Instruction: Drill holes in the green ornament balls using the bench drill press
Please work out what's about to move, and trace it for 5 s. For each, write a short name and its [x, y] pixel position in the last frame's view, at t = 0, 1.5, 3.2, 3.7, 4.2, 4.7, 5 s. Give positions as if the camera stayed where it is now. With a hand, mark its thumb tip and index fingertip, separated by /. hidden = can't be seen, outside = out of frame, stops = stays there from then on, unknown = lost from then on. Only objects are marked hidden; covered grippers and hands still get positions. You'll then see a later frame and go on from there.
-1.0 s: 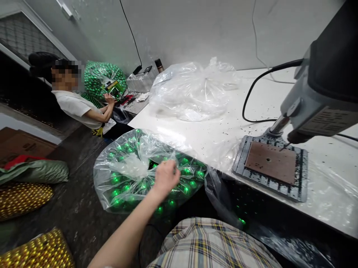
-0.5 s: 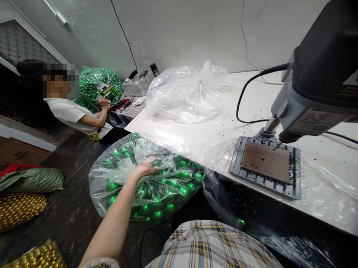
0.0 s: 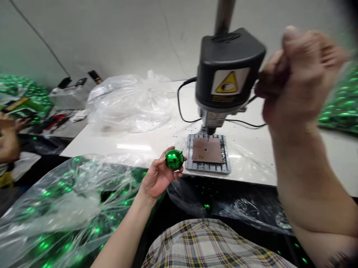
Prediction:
green ornament ball: [174, 159] [208, 146] hidden hidden hidden hidden hidden
green ornament ball: hidden hidden hidden hidden [175, 159] [204, 143] [205, 143]
drill press feed lever: [257, 95] [259, 107] hidden hidden hidden [266, 90] [265, 91]
left hand: [166, 155]/[176, 147] [215, 151]/[208, 138] [143, 188]/[143, 191] [121, 192]/[121, 184] [171, 158]/[173, 149] [208, 147]/[202, 137] [209, 147]/[203, 136]
right hand: [293, 31]/[285, 70] [275, 100]/[275, 132] unknown

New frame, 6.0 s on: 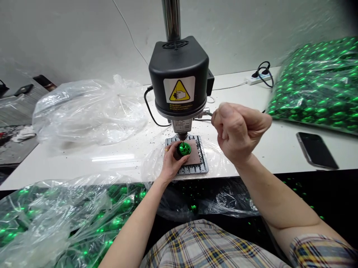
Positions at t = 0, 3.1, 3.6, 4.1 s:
green ornament ball: hidden [142, 179] [177, 147] [183, 148]
drill press feed lever: [213, 115] [209, 109] [215, 104] [215, 105]
left hand: [189, 155]/[182, 142] [137, 179]/[143, 168] [182, 153]/[173, 142] [187, 155]/[180, 143]
right hand: [219, 110]/[230, 135] [226, 52]/[234, 86] [224, 52]/[232, 86] [223, 50]/[230, 85]

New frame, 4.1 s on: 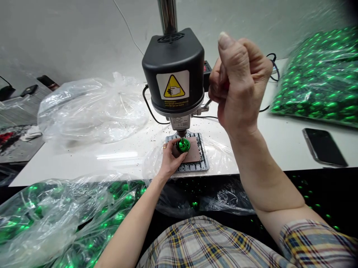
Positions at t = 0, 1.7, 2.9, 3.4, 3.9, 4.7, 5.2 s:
green ornament ball: hidden hidden hidden hidden [136, 198] [175, 147] [182, 146]
drill press feed lever: [212, 100] [210, 119] hidden hidden [203, 107] [213, 96] [215, 95]
left hand: [187, 152]/[181, 140] [189, 153]/[181, 142] [102, 200]/[99, 198] unknown
right hand: [218, 41]/[227, 80] [209, 137]/[227, 149] unknown

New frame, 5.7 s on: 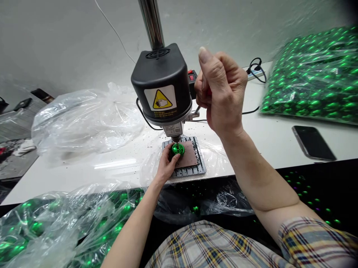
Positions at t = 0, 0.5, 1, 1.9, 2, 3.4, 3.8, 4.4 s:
drill press feed lever: [200, 105] [201, 105] [199, 109] [199, 122] [199, 124] hidden hidden [192, 113]
left hand: [179, 153]/[175, 143] [182, 154]/[175, 144] [186, 157]/[177, 145] [186, 158]/[178, 146] [186, 158]/[178, 146] [138, 219]/[138, 222] [104, 215]/[104, 215] [73, 249]/[79, 218]
right hand: [200, 50]/[211, 87] [200, 50]/[211, 87] [201, 64]/[213, 99] [201, 137]/[220, 147] [200, 140]/[220, 149] unknown

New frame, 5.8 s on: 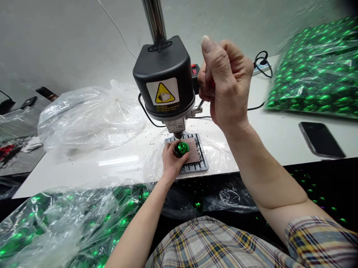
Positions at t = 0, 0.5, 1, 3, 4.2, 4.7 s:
green ornament ball: hidden hidden hidden hidden [127, 189] [177, 148]
drill press feed lever: [203, 100] [203, 112] [203, 118] hidden hidden [203, 104]
right hand: [205, 43]/[216, 79] [207, 90]/[218, 121] [204, 131]/[221, 143] unknown

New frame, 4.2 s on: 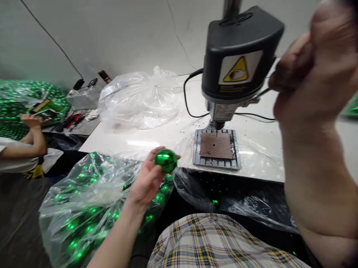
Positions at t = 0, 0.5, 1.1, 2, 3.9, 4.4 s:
green ornament ball: [166, 160] [210, 137] [213, 137] [216, 140] hidden hidden
drill press feed lever: hidden [283, 81] [284, 80] [277, 90] hidden hidden
left hand: [159, 167]/[163, 150] [212, 139]/[205, 133] [217, 141]/[210, 132] [221, 146]/[213, 133] [141, 182]/[139, 188] unknown

